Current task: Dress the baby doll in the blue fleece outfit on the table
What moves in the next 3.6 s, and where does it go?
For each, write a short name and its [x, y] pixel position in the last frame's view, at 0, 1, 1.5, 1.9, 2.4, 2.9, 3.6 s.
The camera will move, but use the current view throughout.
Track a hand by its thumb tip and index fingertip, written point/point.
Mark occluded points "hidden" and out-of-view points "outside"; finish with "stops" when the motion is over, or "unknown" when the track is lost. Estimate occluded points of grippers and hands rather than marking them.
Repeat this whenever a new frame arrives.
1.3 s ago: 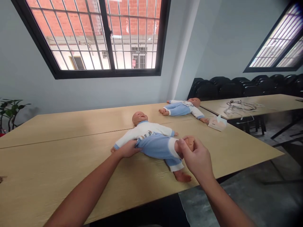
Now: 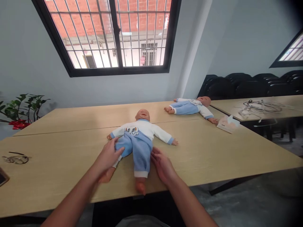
blue fleece overalls: [135, 145] [129, 149] [128, 149] [128, 148] [129, 147] [130, 147] [132, 151]
left hand: [125, 146]/[123, 138] [122, 176]/[115, 173] [112, 170]/[109, 170] [102, 166]/[101, 169] [96, 164]/[102, 162] [95, 172]/[104, 169] [118, 186]/[121, 180]
right hand: [153, 153]/[151, 146] [146, 146]/[147, 149] [146, 144]/[147, 148] unknown

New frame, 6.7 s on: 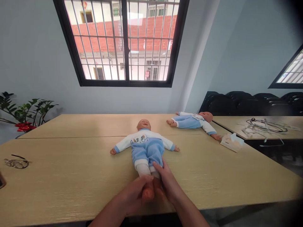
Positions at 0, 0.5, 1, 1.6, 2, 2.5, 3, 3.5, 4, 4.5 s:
baby doll in white top: [146, 141] [145, 142] [144, 141] [145, 142] [142, 144] stops
blue fleece overalls: hidden [148, 152] [144, 152] [147, 154] [143, 154] [145, 156] [144, 156] [142, 153] [141, 153] [143, 156]
left hand: [154, 176]/[159, 193] [146, 185]/[141, 178] [136, 175]/[133, 178] [133, 144]/[132, 144] [126, 140]/[126, 137] [130, 143]/[131, 141] [129, 142]/[128, 142] [131, 143]/[131, 141] [129, 142]/[133, 139] [130, 143]/[130, 144]

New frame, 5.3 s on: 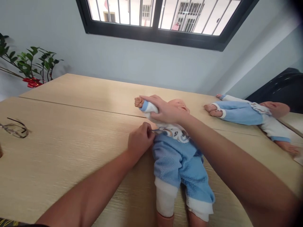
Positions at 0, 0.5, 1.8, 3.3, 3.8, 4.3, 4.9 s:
blue fleece overalls: [179, 160] [182, 161] [181, 165] [178, 159] [176, 156] [175, 164] [173, 164]
left hand: [149, 133]/[150, 131] [156, 133]/[158, 130] [154, 129]/[151, 129] [155, 136]/[157, 126] [138, 129]/[144, 128] [136, 123]/[141, 125] [138, 128]/[141, 127]
right hand: [152, 115]/[140, 98] [173, 123]/[164, 106] [162, 126]/[161, 130] [153, 118]/[160, 117] [170, 113]/[174, 115] [162, 136]/[164, 138] [156, 219]/[161, 220]

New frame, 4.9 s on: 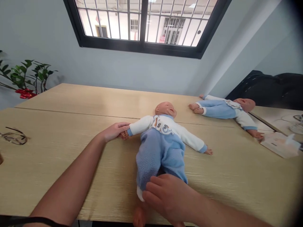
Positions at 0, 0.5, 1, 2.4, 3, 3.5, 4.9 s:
baby doll in white top: [163, 135] [163, 135] [167, 134] [169, 137] stops
blue fleece overalls: [161, 153] [163, 154] [162, 152] [167, 155] stops
right hand: [147, 197]/[152, 197] [176, 152]/[172, 153] [187, 139]/[183, 144] [192, 140]/[191, 136] [192, 138]/[190, 133] [191, 137]/[192, 136] [184, 133]/[177, 126]

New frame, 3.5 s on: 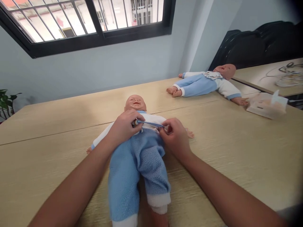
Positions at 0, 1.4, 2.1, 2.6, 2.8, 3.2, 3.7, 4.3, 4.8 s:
blue fleece overalls: [138, 158] [135, 159] [136, 160] [137, 162] [137, 167] [138, 159] [138, 157] [138, 155] [138, 158]
left hand: [141, 122]/[142, 122] [137, 116]/[139, 112] [148, 133]/[147, 122] [153, 142]/[156, 137] [155, 152]/[160, 149] [133, 117]/[132, 107] [127, 111]/[126, 103] [126, 111]/[126, 103] [142, 122]/[140, 112]
right hand: [162, 128]/[162, 127] [147, 128]/[136, 122] [153, 114]/[153, 119] [160, 115]/[163, 122] [161, 113]/[164, 119] [161, 113]/[156, 117] unknown

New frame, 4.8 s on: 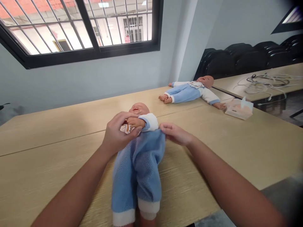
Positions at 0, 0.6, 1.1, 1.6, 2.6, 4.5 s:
baby doll in white top: [138, 137] [143, 138] [142, 142] [143, 146] [141, 148] [138, 132]
blue fleece overalls: [137, 159] [145, 162] [144, 164] [144, 165] [143, 170] [142, 152]
left hand: [140, 126]/[138, 117] [161, 142]/[162, 135] [170, 162]/[176, 151] outside [119, 218]/[122, 208] [125, 135]/[124, 132]
right hand: [159, 129]/[162, 134] [166, 135]/[167, 137] [172, 196]/[169, 194] [175, 217]/[173, 225] outside [151, 130]/[155, 124]

